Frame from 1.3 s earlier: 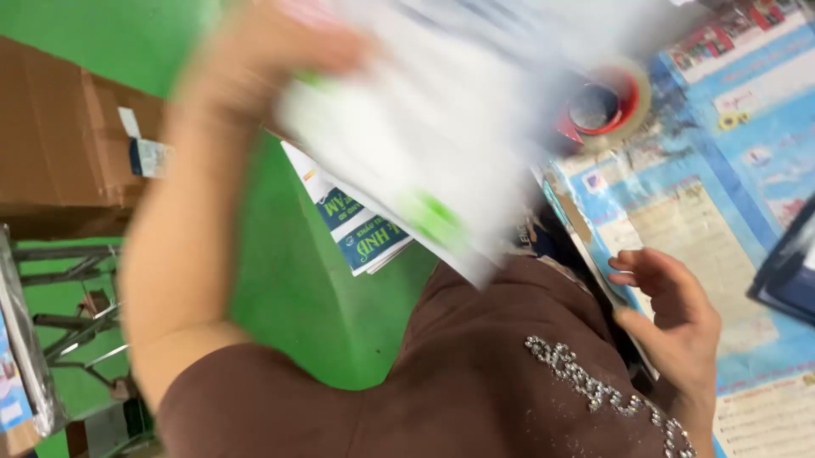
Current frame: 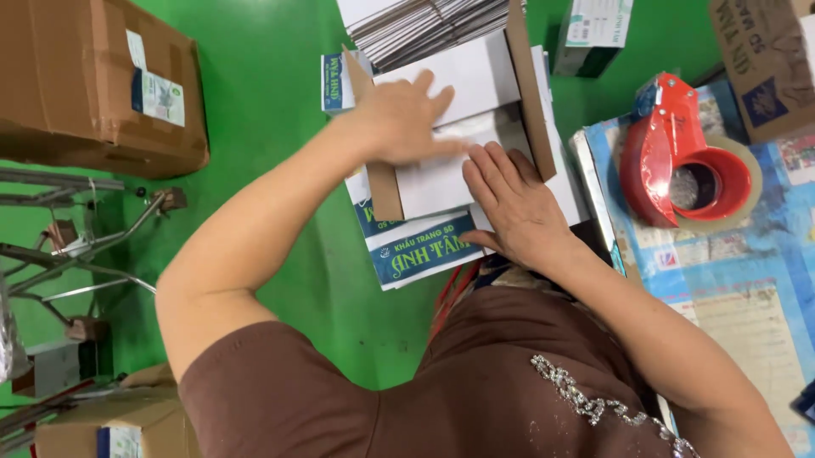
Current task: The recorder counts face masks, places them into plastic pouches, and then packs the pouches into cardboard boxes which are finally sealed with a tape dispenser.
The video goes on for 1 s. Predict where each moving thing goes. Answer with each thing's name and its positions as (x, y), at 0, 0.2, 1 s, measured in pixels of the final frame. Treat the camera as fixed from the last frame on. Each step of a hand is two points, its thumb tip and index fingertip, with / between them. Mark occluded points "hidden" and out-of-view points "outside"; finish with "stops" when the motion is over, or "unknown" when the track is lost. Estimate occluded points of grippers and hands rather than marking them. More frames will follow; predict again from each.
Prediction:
white and blue mask box: (452, 134) (451, 146) (468, 146)
left hand: (455, 142)/(445, 88) (445, 184)/(442, 111) (474, 83)/(423, 104)
right hand: (474, 238)/(471, 165) (499, 253)/(500, 211) (612, 208)/(665, 177)

